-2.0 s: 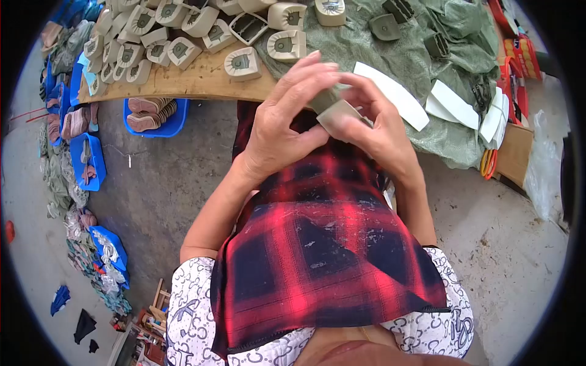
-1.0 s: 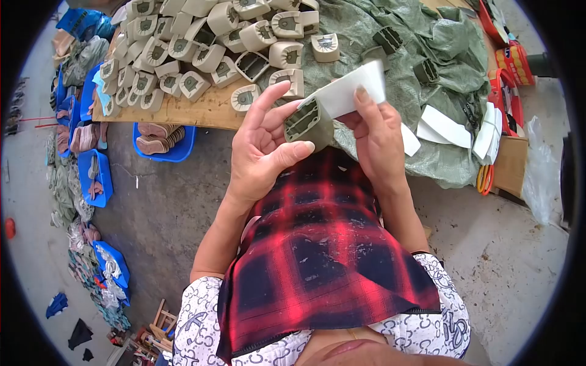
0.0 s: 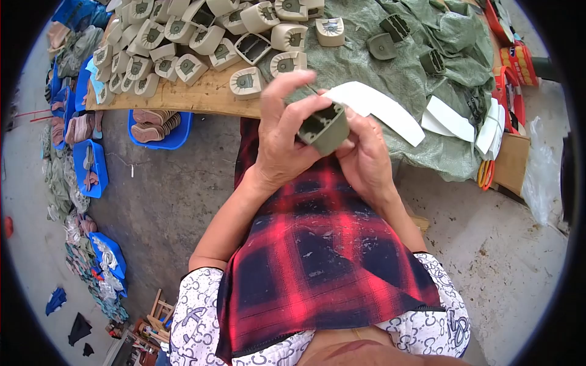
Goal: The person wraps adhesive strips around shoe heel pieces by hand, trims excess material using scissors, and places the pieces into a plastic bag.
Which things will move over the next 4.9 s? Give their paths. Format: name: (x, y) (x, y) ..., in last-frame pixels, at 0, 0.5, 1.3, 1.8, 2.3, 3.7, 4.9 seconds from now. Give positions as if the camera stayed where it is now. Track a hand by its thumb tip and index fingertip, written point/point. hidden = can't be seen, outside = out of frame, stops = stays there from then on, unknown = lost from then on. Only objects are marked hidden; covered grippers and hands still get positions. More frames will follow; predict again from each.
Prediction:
olive green heel block: (324, 127) (318, 121) (320, 126) (319, 129) (325, 118) (326, 109) (364, 172)
beige and white adhesive strip: (337, 98) (352, 108) (338, 107) (336, 113) (311, 119) (316, 103) (354, 189)
left hand: (345, 139)/(322, 91) (325, 125)/(310, 107) (342, 131)/(319, 103) (332, 130)/(316, 108) (335, 137)/(326, 103) (344, 129)/(328, 96) (371, 172)/(367, 182)
right hand: (356, 105)/(329, 99) (362, 115)/(347, 105) (361, 101)/(335, 95) (355, 120)/(343, 113) (372, 110)/(356, 101) (321, 148)/(338, 97) (358, 210)/(342, 158)

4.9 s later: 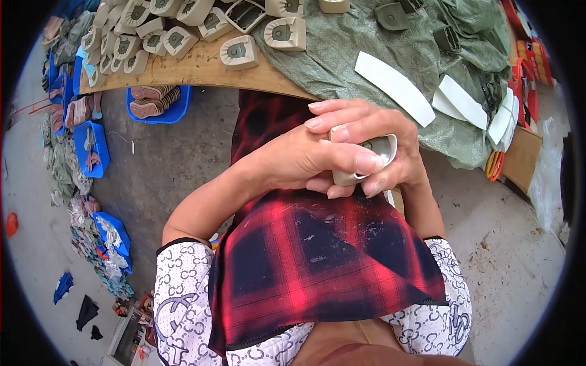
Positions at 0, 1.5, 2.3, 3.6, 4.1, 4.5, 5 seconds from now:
olive green heel block: (366, 156) (340, 128) (335, 96) (314, 81) (347, 99) (341, 113) (339, 132)
beige and white adhesive strip: (353, 174) (333, 129) (330, 80) (308, 75) (335, 82) (325, 88) (336, 142)
left hand: (374, 156)/(370, 167) (375, 162)/(370, 120) (349, 109)/(341, 70) (308, 61)/(323, 63) (288, 60)/(361, 79) (336, 93)/(349, 96) (325, 103)/(351, 129)
right hand: (356, 198)/(340, 138) (349, 105)/(331, 110) (367, 97)/(336, 68) (336, 71)/(319, 57) (344, 120)/(349, 71) (330, 129)/(334, 80) (325, 98)/(304, 95)

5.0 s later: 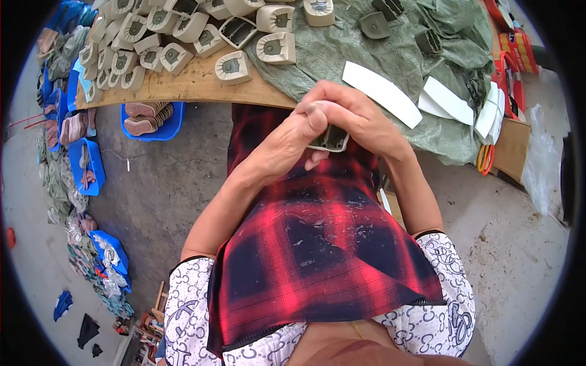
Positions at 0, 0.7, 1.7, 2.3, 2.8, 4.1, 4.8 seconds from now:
olive green heel block: (331, 137) (326, 98) (321, 139) (320, 132) (299, 112) (284, 129) (199, 32)
beige and white adhesive strip: (328, 146) (322, 84) (307, 141) (315, 118) (310, 110) (288, 123) (210, 30)
left hand: (316, 111)/(342, 135) (295, 76)/(341, 98) (301, 95)/(340, 124) (323, 138)/(329, 112) (308, 133)/(300, 91) (299, 140)/(279, 118) (228, 47)/(184, 14)
right hand: (316, 106)/(296, 105) (339, 74)/(311, 75) (313, 169)/(314, 98) (302, 154)/(321, 96) (330, 134)/(321, 89) (296, 141)/(297, 110) (371, 86)/(364, 75)

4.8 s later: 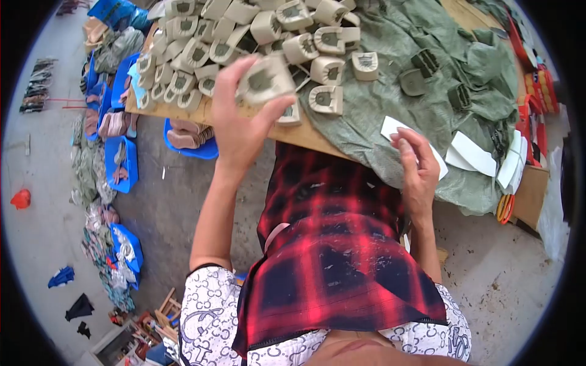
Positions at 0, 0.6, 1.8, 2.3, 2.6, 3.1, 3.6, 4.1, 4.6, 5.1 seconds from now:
olive green heel block: (425, 62) (425, 62) (422, 61) (383, 84) (346, 149) (342, 154) (344, 157) (367, 134) (357, 141) (357, 154)
beige and white adhesive strip: (412, 145) (418, 148) (460, 163) (428, 160) (373, 172) (365, 175) (368, 181) (392, 154) (385, 122) (420, 150)
left hand: (289, 99)/(253, 62) (350, 61)/(344, 31) (452, 86)/(427, 41) (361, 59)/(394, 74) (324, 132)/(357, 142) (321, 138)/(350, 143) (329, 141)/(353, 146) (326, 125)/(342, 111) (363, 174)/(338, 98) (362, 178)/(344, 120)
right hand: (404, 144)/(399, 133) (397, 143)/(402, 134) (479, 136)/(469, 129) (438, 149)/(431, 138) (373, 158)/(372, 155) (360, 159)/(359, 159) (363, 166)/(362, 164) (368, 153)/(381, 117) (401, 133)/(368, 129) (404, 144)/(384, 134)

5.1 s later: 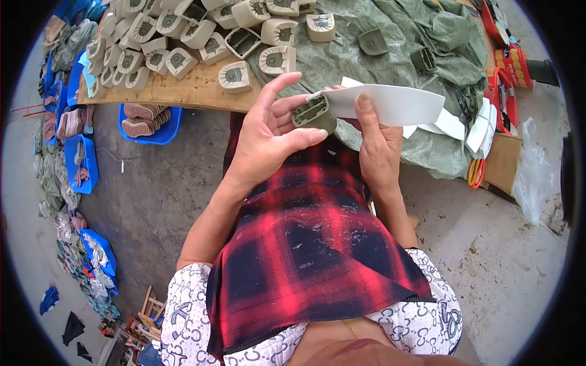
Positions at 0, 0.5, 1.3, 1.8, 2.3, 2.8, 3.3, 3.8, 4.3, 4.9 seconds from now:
olive green heel block: (313, 113) (309, 104) (306, 106) (303, 109) (308, 111) (321, 101) (323, 119) (325, 111) stops
beige and white adhesive strip: (385, 104) (348, 92) (339, 88) (341, 86) (377, 92) (380, 110) (366, 96) (359, 111) (347, 104) (339, 107)
left hand: (321, 135)/(297, 77) (314, 125)/(292, 72) (310, 126)/(285, 72) (306, 127)/(283, 75) (317, 133)/(289, 74) (340, 121)/(304, 71) (329, 120)/(321, 97) (318, 117)/(315, 97) (336, 124)/(325, 86) (322, 116)/(321, 98)
right hand: (366, 96)/(342, 89) (327, 109)/(320, 81) (326, 108)/(319, 82) (328, 112)/(318, 85) (366, 92)/(335, 90) (353, 103)/(338, 90) (369, 97)/(352, 91) (366, 124)/(362, 108) (358, 108)/(343, 100) (350, 117)/(346, 110)

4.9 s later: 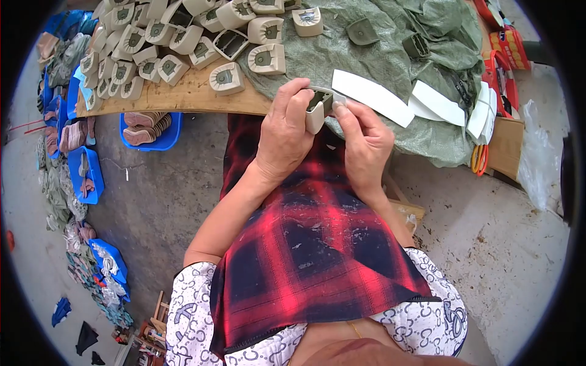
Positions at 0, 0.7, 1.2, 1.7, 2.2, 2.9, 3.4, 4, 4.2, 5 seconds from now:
olive green heel block: (318, 108) (314, 103) (313, 130) (314, 119) (313, 104) (329, 153) (328, 168) (331, 156) (331, 151) (325, 135)
beige and white adhesive strip: (330, 100) (307, 102) (311, 129) (311, 118) (301, 99) (310, 142) (312, 181) (307, 143) (309, 136) (310, 124)
left hand: (314, 111)/(310, 92) (324, 117)/(321, 94) (319, 148)/(329, 120) (324, 138)/(324, 110) (321, 125)/(314, 93) (327, 152)/(333, 128) (336, 170)/(335, 181) (331, 173)/(345, 153) (335, 177)/(354, 145) (339, 165)/(345, 110)
right hand: (341, 110)/(337, 103) (351, 103)/(342, 96) (339, 125)/(339, 125) (326, 110)/(327, 105) (306, 139)/(322, 89) (323, 175)/(315, 125) (324, 205)/(301, 146) (330, 194)/(319, 135) (330, 191)/(319, 120) (348, 99)/(310, 105)

